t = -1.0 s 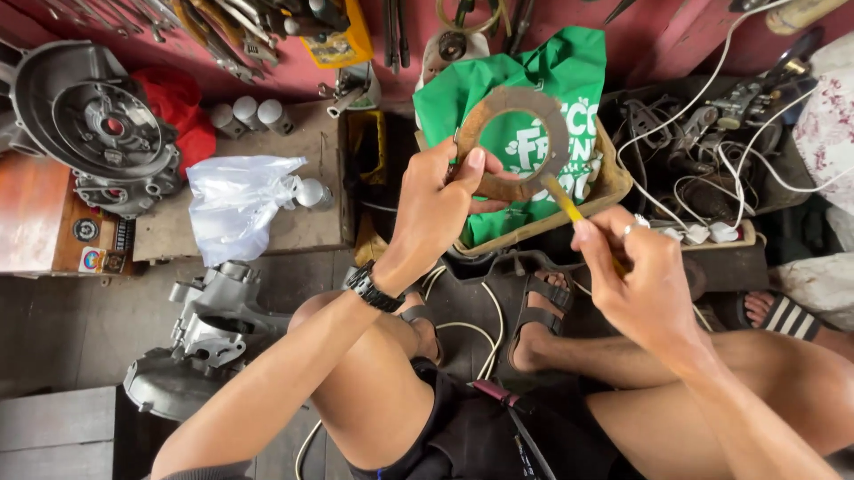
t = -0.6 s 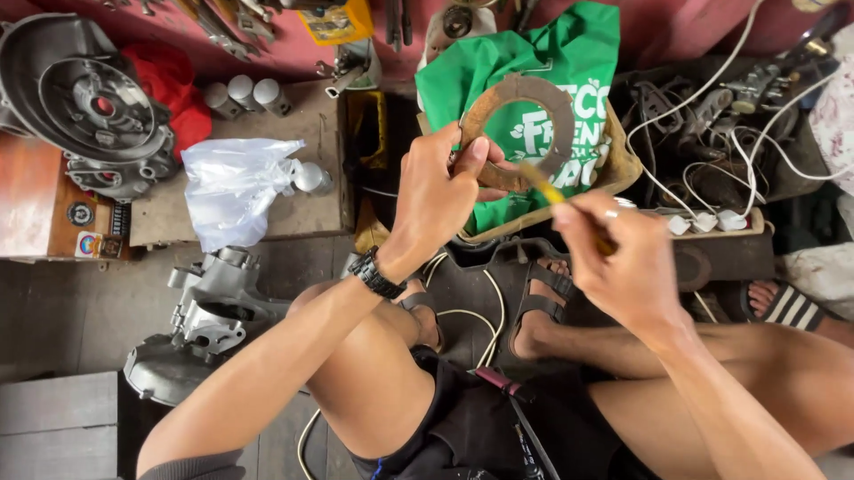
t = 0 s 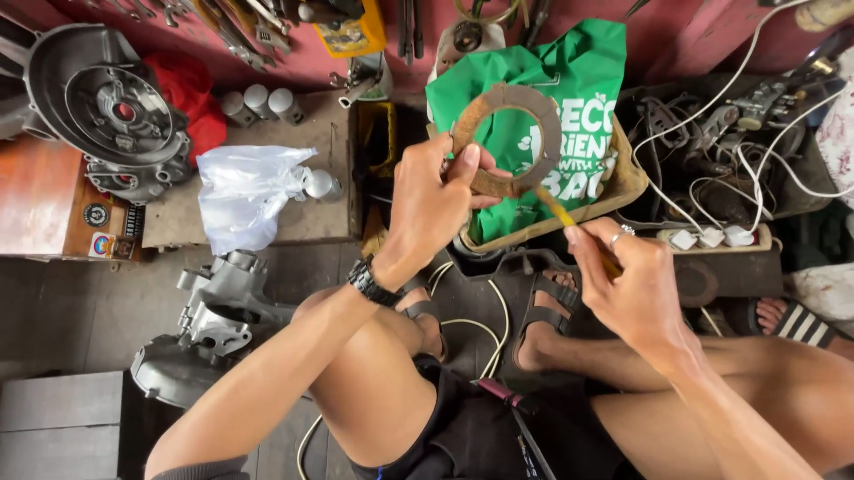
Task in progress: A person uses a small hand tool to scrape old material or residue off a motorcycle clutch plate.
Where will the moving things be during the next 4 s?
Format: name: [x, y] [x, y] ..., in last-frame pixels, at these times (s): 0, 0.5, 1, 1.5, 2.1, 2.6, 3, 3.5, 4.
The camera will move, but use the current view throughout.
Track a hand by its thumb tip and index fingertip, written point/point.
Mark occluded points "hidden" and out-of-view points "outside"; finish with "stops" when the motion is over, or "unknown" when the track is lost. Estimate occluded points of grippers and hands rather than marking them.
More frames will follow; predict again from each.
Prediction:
rusty ring-shaped clutch plate: [504, 141] [514, 139] [499, 134] [511, 127] [505, 126] [511, 127] [507, 122] [483, 119] [479, 111]
yellow-handled wire brush: [574, 229] [552, 211] [573, 219] [554, 210] [563, 217] [548, 200] [551, 195] [562, 208] [549, 188]
left hand: [467, 145]/[491, 163] [474, 147]/[497, 166] [464, 140]/[488, 161] [471, 135]/[496, 154] [467, 139]/[489, 157] [471, 137]/[495, 154] [471, 133]/[493, 151] [450, 130]/[471, 147] [448, 125]/[468, 142]
right hand: [577, 230]/[571, 251] [555, 211]/[546, 231] [574, 219]/[573, 240] [555, 212]/[552, 229] [565, 220]/[559, 238] [549, 198]/[546, 219] [552, 194]/[553, 217] [562, 209]/[562, 230] [548, 189]/[551, 210]

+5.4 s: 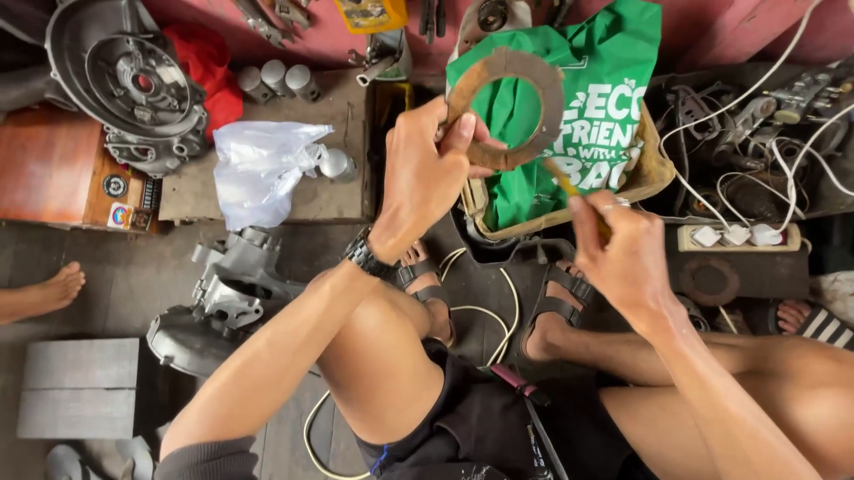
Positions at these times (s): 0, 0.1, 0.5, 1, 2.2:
rusty ring-shaped clutch plate: [504, 109] [506, 117] [517, 125] [519, 121] [561, 134]
yellow-handled wire brush: [576, 199] [583, 201] [580, 201] [560, 200] [648, 157]
left hand: [465, 121]/[487, 140] [466, 123]/[488, 146] [478, 134]/[498, 154] [483, 131]/[506, 154] [493, 89]/[546, 125]
right hand: [577, 199]/[574, 220] [589, 199]/[578, 220] [584, 198]/[574, 216] [562, 199]/[558, 222] [618, 159]/[626, 166]

